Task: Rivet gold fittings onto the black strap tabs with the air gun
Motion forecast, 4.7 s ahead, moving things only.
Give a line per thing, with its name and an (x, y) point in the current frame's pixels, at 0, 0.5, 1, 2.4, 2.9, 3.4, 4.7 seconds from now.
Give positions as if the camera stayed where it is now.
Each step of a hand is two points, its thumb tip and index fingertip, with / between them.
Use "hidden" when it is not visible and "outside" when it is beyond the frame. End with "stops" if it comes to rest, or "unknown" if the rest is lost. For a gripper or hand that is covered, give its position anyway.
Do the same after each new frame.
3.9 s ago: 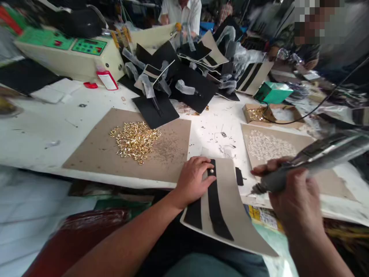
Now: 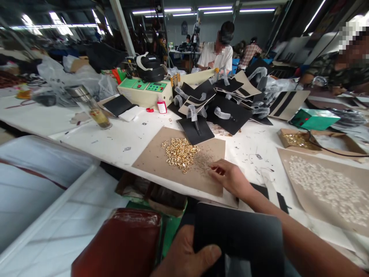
beige and black striped bag panel: (239, 240) (223, 229) (223, 227) hidden hidden hidden (268, 241)
small gold fitting: hidden hidden hidden hidden (250, 185) (262, 188) hidden
left hand: (221, 251)/(233, 239) (206, 234)/(216, 222) (217, 226)/(216, 223) unknown
right hand: (210, 172)/(208, 168) (193, 164)/(193, 165) (253, 179)/(254, 182) (252, 187)/(250, 188) (253, 187)/(252, 190) (286, 187)/(277, 179) (264, 192)/(264, 197)

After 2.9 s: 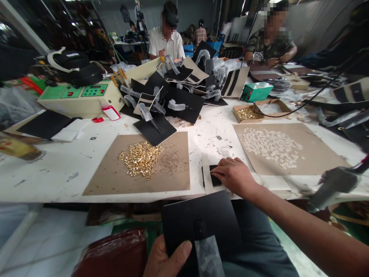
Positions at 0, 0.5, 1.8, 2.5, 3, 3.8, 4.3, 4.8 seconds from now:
beige and black striped bag panel: hidden hidden (229, 220) (224, 211) (222, 209) (222, 205) (223, 207) (222, 209)
right hand: (214, 173)/(215, 175) (232, 167)/(226, 161) (221, 175)/(224, 178) (219, 170)/(221, 170) (219, 170)/(220, 168) (284, 165)/(282, 164) (282, 165)/(284, 166) (277, 172)/(276, 172)

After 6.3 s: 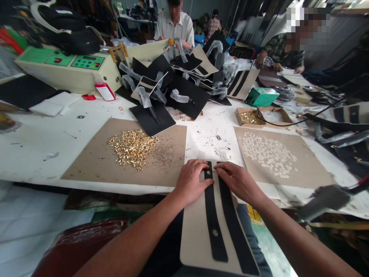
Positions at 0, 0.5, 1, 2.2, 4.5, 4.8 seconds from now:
grey air gun driver: (323, 202) (323, 202) (327, 185) hidden (282, 186) (282, 186)
beige and black striped bag panel: (214, 219) (213, 212) (215, 215) (211, 216) outside outside
right hand: (220, 170)/(217, 173) (339, 225)/(342, 228) (300, 183)/(295, 182) unknown

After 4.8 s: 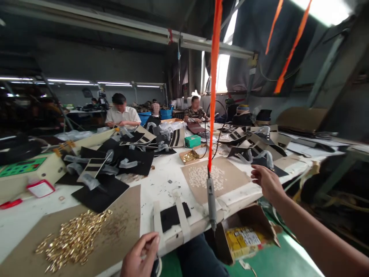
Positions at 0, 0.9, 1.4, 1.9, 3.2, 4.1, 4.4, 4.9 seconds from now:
beige and black striped bag panel: (101, 193) (92, 200) (104, 173) (78, 276) hidden outside outside (137, 272)
small gold fitting: hidden hidden hidden hidden (116, 221) (126, 222) (141, 221) (167, 220)
right hand: (254, 166)/(253, 167) (90, 196)/(96, 190) (118, 160)/(123, 165) unknown

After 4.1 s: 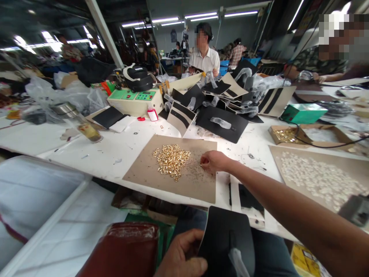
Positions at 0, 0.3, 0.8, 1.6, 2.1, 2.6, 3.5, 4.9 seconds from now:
beige and black striped bag panel: (229, 242) (228, 245) (240, 246) (242, 240) (243, 242) (237, 259) outside (261, 232)
small gold fitting: (201, 164) (214, 172) (244, 189) (243, 189) (243, 190) (247, 192) (247, 192) hidden
left hand: (209, 267)/(217, 243) (208, 258)/(214, 238) (221, 257)/(226, 240) (224, 254)/(229, 237) (225, 255)/(229, 239) (223, 254)/(221, 227) (255, 238)/(244, 216) (238, 186)/(235, 179)
right hand: (203, 166)/(202, 165) (227, 170)/(226, 169) (245, 193)/(247, 193) (245, 192)/(241, 192) (246, 191)/(241, 193) (267, 237)/(253, 215) (290, 246)/(264, 230) (251, 185)/(251, 190)

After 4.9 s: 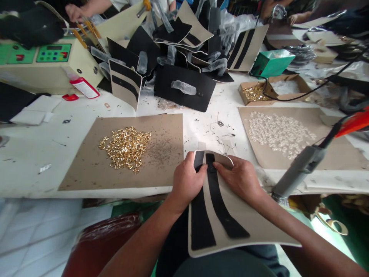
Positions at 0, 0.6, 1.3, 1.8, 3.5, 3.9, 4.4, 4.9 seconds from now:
beige and black striped bag panel: (225, 208) (221, 207) (219, 194) (214, 186) (218, 194) (219, 196) (219, 197) (213, 193)
left hand: (204, 166)/(200, 159) (202, 164)/(197, 145) (213, 166)/(208, 160) (211, 166)/(208, 160) (213, 174)/(209, 166) (214, 174)/(209, 167) (213, 174)/(209, 167) (211, 170)/(209, 164)
right hand: (216, 162)/(217, 166) (216, 161)/(218, 166) (286, 184)/(287, 175) (307, 156)/(301, 154) (279, 176)/(274, 173) (211, 167)/(210, 170) (211, 167)/(213, 170) (292, 181)/(296, 181)

